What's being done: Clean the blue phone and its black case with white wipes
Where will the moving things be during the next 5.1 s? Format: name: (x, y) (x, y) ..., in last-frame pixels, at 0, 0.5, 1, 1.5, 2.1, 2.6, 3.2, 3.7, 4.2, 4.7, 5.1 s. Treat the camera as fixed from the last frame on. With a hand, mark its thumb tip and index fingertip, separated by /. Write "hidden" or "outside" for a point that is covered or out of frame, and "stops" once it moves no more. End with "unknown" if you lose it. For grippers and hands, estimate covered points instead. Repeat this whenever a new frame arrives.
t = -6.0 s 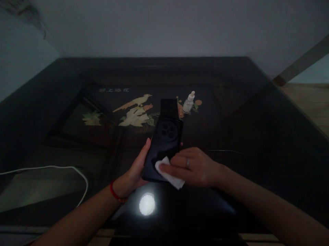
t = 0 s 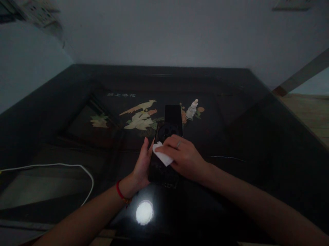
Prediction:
white wipe: (162, 154) (162, 193) (183, 153) (188, 149) (178, 130) (166, 164) (172, 130) (179, 153) (158, 173) (155, 199) (164, 183)
left hand: (149, 139)/(165, 135) (149, 138)/(166, 134) (148, 138)/(164, 133) (149, 138)/(166, 134) (155, 140)/(168, 135) (150, 139)/(166, 135) (156, 143)/(179, 148) (154, 140)/(173, 139) (148, 138)/(169, 139) (153, 139)/(167, 140) (150, 140)/(174, 144)
right hand: (162, 156)/(157, 158) (163, 180)/(160, 179) (180, 157)/(174, 154) (185, 151)/(180, 149) (182, 130)/(171, 129) (167, 161)/(163, 163) (177, 129)/(168, 131) (180, 150)/(170, 151) (158, 165)/(155, 168) (153, 188)/(153, 186) (162, 175)/(159, 174)

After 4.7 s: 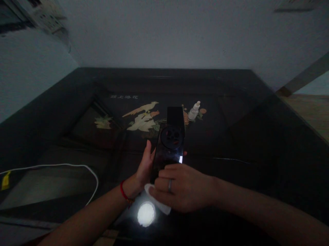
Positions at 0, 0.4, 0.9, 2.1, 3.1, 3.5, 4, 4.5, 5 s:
black phone case with charm: (168, 155) (167, 155) (165, 157) (170, 167) (168, 161) (169, 166) (171, 165) (169, 163) (170, 172)
white wipe: (157, 200) (166, 184) (181, 156) (181, 129) (190, 153) (177, 148) (186, 136) (183, 167) (185, 136)
left hand: (155, 141)/(169, 141) (152, 141)/(176, 146) (152, 141)/(175, 142) (159, 143)/(181, 147) (157, 143)/(173, 137) (160, 145)/(174, 139) (160, 147)/(175, 141) (159, 144)/(173, 138) (159, 146)/(180, 144)
right hand: (156, 189)/(155, 186) (165, 176)/(162, 175) (178, 161)/(171, 158) (183, 129)/(173, 131) (191, 150)/(180, 150) (180, 145)/(171, 144) (184, 139)/(175, 137) (186, 158)/(178, 155) (184, 135)/(177, 139)

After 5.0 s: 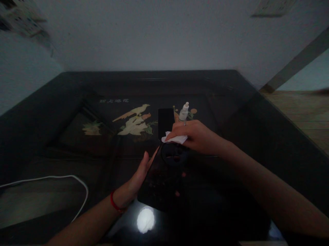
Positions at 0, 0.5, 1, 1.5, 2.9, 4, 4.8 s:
black phone case with charm: (162, 176) (161, 170) (160, 167) (160, 167) (159, 164) (163, 170) (154, 166)
white wipe: (174, 138) (184, 162) (164, 159) (170, 142) (177, 134) (172, 134) (195, 143)
left hand: (149, 150)/(172, 146) (147, 147)/(169, 143) (147, 146)/(165, 142) (146, 148)/(170, 145) (142, 149)/(164, 140) (147, 156)/(166, 145) (140, 145)/(170, 153)
right hand: (174, 137)/(167, 142) (184, 160)/(175, 160) (166, 157)/(158, 157) (174, 139)/(166, 139) (175, 135)/(167, 133) (170, 136)/(162, 136) (189, 145)/(184, 145)

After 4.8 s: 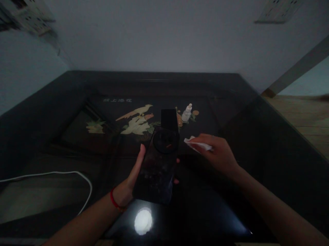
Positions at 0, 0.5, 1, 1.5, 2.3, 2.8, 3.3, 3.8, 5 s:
black phone case with charm: (158, 165) (142, 127) (145, 121) (142, 124) stops
dark blue smartphone: (169, 121) (169, 121) (169, 121) (169, 126) (170, 161) (171, 164) (171, 159) (172, 157) (170, 160)
white wipe: (198, 144) (208, 147) (205, 147) (176, 126) (182, 132) (174, 135) (160, 192) (162, 181) (169, 193)
left hand: (145, 144)/(173, 153) (146, 117)/(136, 107) (156, 117)/(144, 103) (166, 119)/(164, 115) (159, 152)/(162, 139) (159, 154)/(164, 142) (154, 152)/(161, 142) (153, 149)/(163, 142) (154, 149)/(163, 140)
right hand: (192, 146)/(187, 146) (205, 143)/(200, 143) (203, 146)/(197, 143) (174, 123)/(171, 123) (178, 130)/(175, 129) (171, 138)/(167, 137) (161, 179)/(157, 177) (163, 171)/(159, 169) (170, 184)/(165, 181)

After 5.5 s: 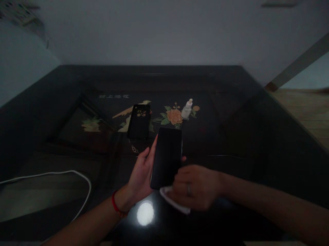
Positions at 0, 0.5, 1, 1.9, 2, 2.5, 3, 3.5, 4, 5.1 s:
dark blue smartphone: (167, 159) (165, 157) (164, 156) (164, 157) (164, 157) (165, 161) (165, 163) (166, 162) (173, 167) (167, 161)
white wipe: (174, 201) (179, 186) (189, 162) (154, 199) (154, 198) (191, 132) (191, 151) (186, 184) (183, 126) (169, 124)
left hand: (150, 147)/(159, 137) (150, 146)/(158, 136) (149, 145)/(159, 136) (149, 144)/(157, 135) (148, 145)/(157, 135) (152, 148)/(163, 138) (153, 148)/(164, 138) (153, 149)/(161, 139) (159, 153)/(167, 140) (148, 146)/(163, 141)
right hand: (175, 182)/(170, 180) (178, 177)/(170, 174) (186, 173)/(177, 167) (153, 194)/(150, 190) (153, 194)/(150, 191) (187, 137)/(180, 135) (189, 152)/(181, 149) (185, 173)/(176, 169) (174, 130)/(173, 130) (164, 133)/(160, 135)

